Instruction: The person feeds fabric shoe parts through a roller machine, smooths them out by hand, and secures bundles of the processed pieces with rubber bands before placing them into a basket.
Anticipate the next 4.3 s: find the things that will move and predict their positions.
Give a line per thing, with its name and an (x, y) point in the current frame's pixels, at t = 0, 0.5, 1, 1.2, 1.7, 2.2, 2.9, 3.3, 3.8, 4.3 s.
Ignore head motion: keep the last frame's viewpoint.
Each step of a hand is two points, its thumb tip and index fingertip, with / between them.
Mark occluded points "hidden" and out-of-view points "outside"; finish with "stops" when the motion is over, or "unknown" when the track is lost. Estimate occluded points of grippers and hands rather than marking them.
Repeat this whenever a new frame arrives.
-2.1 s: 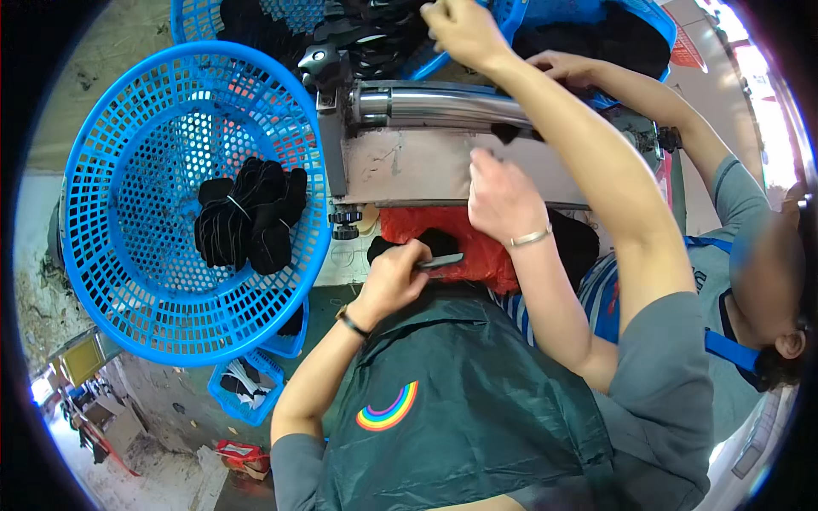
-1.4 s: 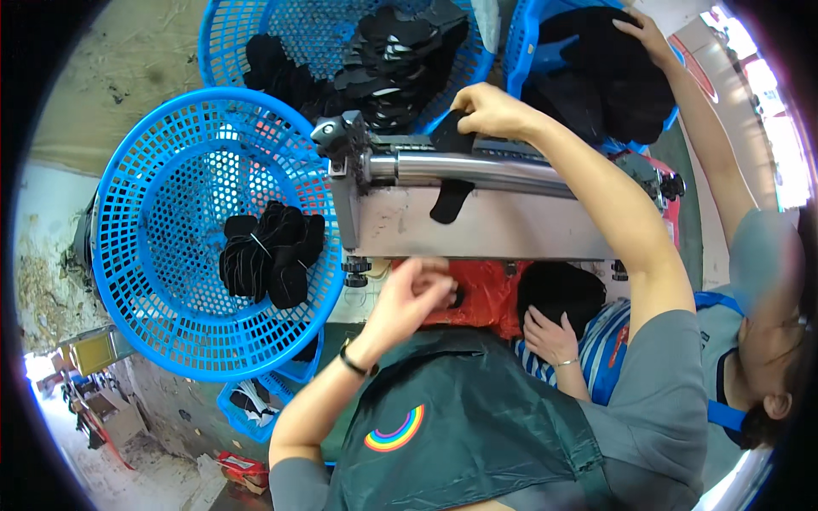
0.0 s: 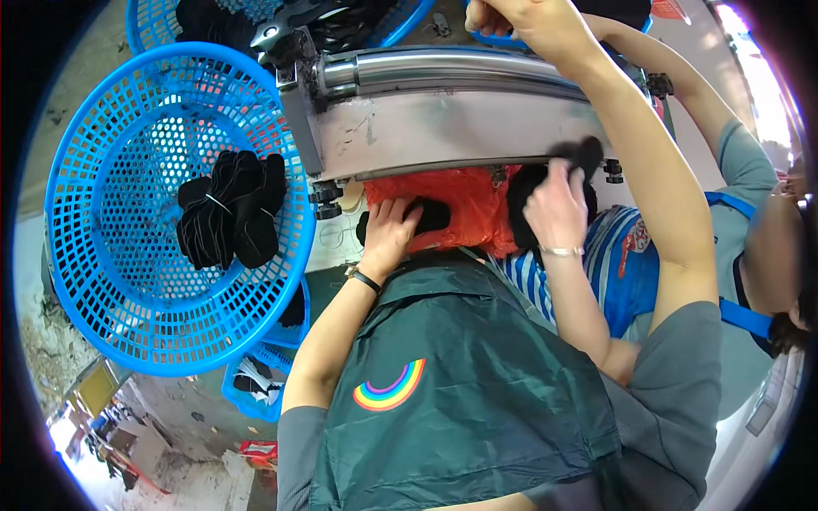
black fabric shoe piece: (412, 218) (412, 224) (426, 170) (433, 120) outside hidden hidden hidden hidden hidden
left hand: (413, 227)/(420, 200) (413, 226)/(418, 213) (436, 153)/(430, 137) (438, 130)/(443, 135) (373, 254)/(372, 245) (393, 236)/(390, 220) (419, 229)/(423, 213) (411, 220)/(418, 193) (413, 219)/(417, 198) (413, 219)/(413, 204)
right hand: outside/(477, 17) outside (440, 14)/(455, 35) (400, 49)/(406, 57) outside outside/(453, 6) (367, 5)/(390, 12) outside outside/(463, 12) outside/(503, 2)

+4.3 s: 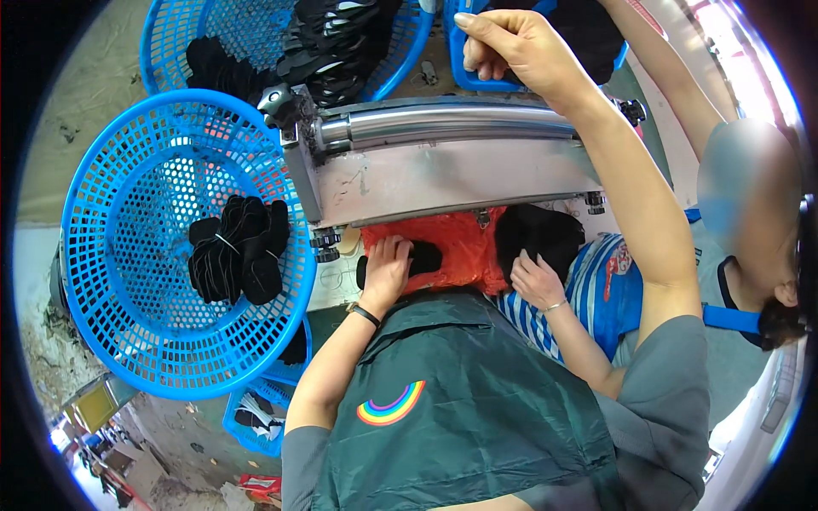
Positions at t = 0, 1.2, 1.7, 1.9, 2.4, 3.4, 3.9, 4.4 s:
black fabric shoe piece: (409, 262) outside hidden hidden hidden hidden hidden hidden
black fabric shoe piece: hidden (400, 259) (400, 259) (400, 259) (400, 259) (412, 206) (409, 222) (406, 91)
left hand: (408, 261)/(407, 246) (378, 293)/(374, 284) (395, 278)/(388, 259) (411, 267)/(407, 237) (403, 267)/(406, 255) (413, 205)/(411, 203) (417, 233)/(414, 213) (416, 255)/(421, 243)
right hand: (461, 11)/(474, 58) outside outside outside/(468, 36) (368, 102)/(377, 96) (387, 98)/(386, 95) (400, 77)/(412, 86) (405, 54)/(390, 49)

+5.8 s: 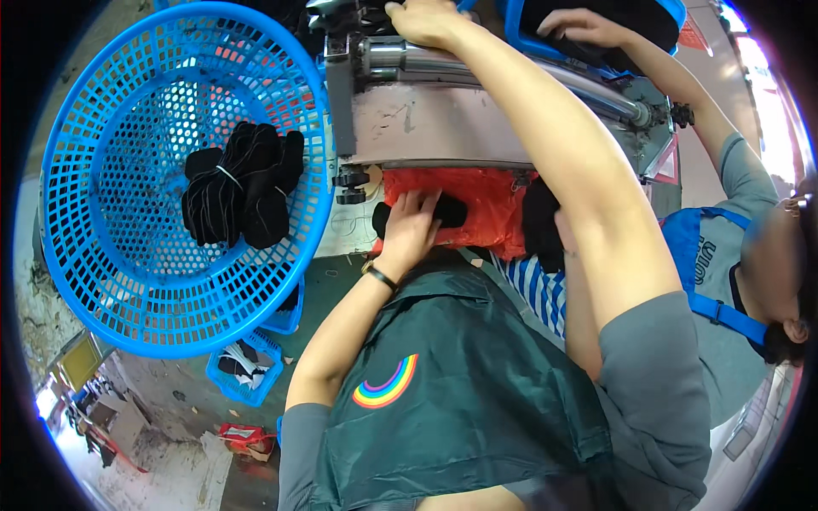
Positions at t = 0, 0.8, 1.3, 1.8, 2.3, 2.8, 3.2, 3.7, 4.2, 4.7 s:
black fabric shoe piece: (427, 215) (456, 202) (457, 99) hidden hidden hidden hidden hidden hidden hidden
black fabric shoe piece: hidden hidden hidden (422, 215) (422, 215) (422, 215) (432, 226) (448, 175) (461, 71) outside
left hand: (434, 217)/(438, 195) (462, 229)/(465, 206) (469, 159)/(474, 158) (374, 242)/(374, 233) (412, 232)/(411, 215) (425, 219)/(437, 194) (423, 235)/(435, 222) (438, 192)/(433, 169) (459, 181)/(457, 167) (380, 241)/(378, 232)
right hand: (391, 11)/(401, 6) (488, 188)/(487, 166) (449, 47)/(443, 43) unknown

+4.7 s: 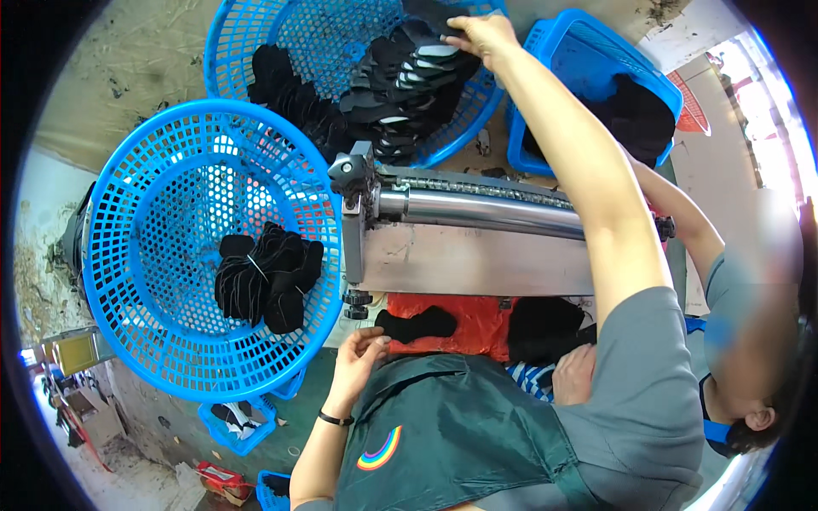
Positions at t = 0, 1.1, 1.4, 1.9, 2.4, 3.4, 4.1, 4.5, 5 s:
black fabric shoe piece: (415, 324) (424, 335) (448, 305) (461, 195) (438, 18) hidden hidden hidden hidden
black fabric shoe piece: hidden hidden hidden hidden (418, 330) (418, 330) (418, 330) (429, 324) (448, 288)
left hand: (381, 340)/(381, 331) (420, 340)/(430, 334) (455, 301)/(453, 284) (441, 301)/(442, 290) (385, 344)/(383, 333) (421, 326)/(441, 306) (397, 349)/(397, 337) (423, 333)/(429, 312) (446, 285)/(449, 275)
right hand: (445, 17)/(448, 23) (492, 179)/(498, 186) (429, 151)/(438, 148) (470, 161)/(465, 138) (456, 16)/(454, 11) (507, 164)/(498, 154) (472, 161)/(448, 167) (482, 162)/(485, 166) (449, 154)/(467, 187)

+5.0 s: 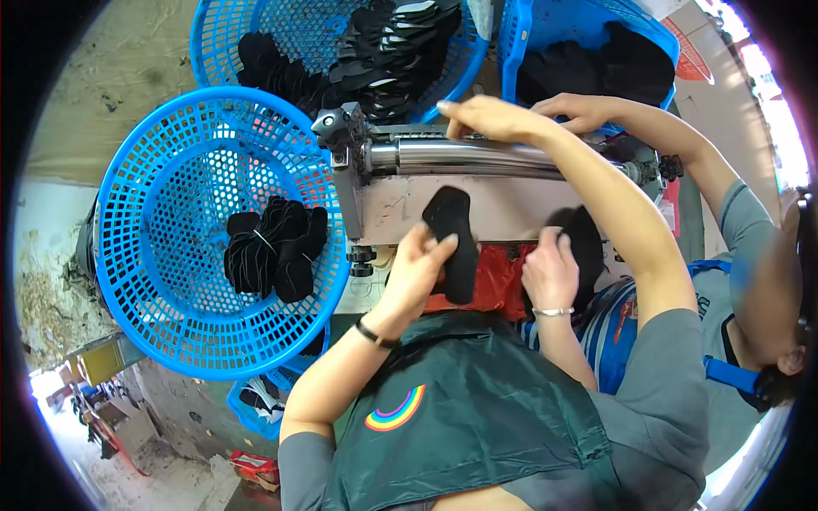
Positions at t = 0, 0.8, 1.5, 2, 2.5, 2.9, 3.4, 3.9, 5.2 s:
black fabric shoe piece: (454, 243) outside hidden hidden hidden hidden hidden hidden hidden
black fabric shoe piece: hidden (426, 283) (426, 283) (426, 283) (428, 277) (443, 261) (459, 105) (416, 10) hidden
black fabric shoe piece: hidden hidden hidden hidden (435, 275) (435, 275) (435, 275) (425, 274) (456, 169)
left hand: (450, 238)/(453, 228) (380, 305)/(382, 294) (435, 281)/(442, 260) (427, 287)/(429, 272) (429, 283)/(423, 259) (445, 264)/(451, 257) (428, 290)/(429, 281) (438, 293)/(439, 269) (455, 230)/(455, 222)
right hand: (439, 107)/(463, 139) outside (468, 137)/(483, 137) (409, 82)/(416, 83) (510, 27)/(518, 83) (460, 92)/(474, 115) (462, 74)/(448, 62) (421, 13)/outside (448, 135)/(442, 121)

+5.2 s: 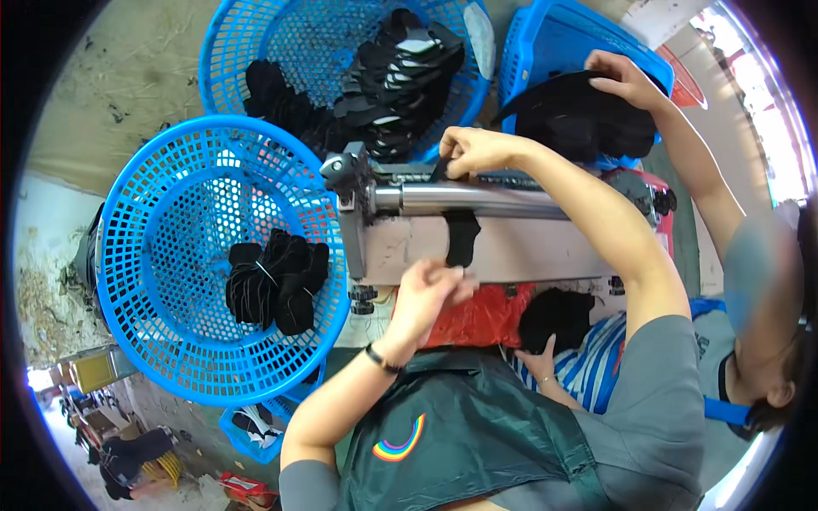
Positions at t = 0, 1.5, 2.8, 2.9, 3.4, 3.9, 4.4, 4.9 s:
left hand: (457, 271)/(456, 262) (262, 427)/(249, 399) (242, 459)/(240, 421) (226, 458)/(230, 422) (371, 412)/(365, 369) (292, 296)/(244, 259) (208, 178)/(199, 154) outside/(217, 8)
right hand: (452, 176)/(445, 160) (263, 456)/(239, 421) (256, 505)/outside (255, 475)/(260, 488) (320, 439)/(304, 430) (332, 347)/(354, 370) (370, 273)/(383, 308) (413, 313)/(425, 323)

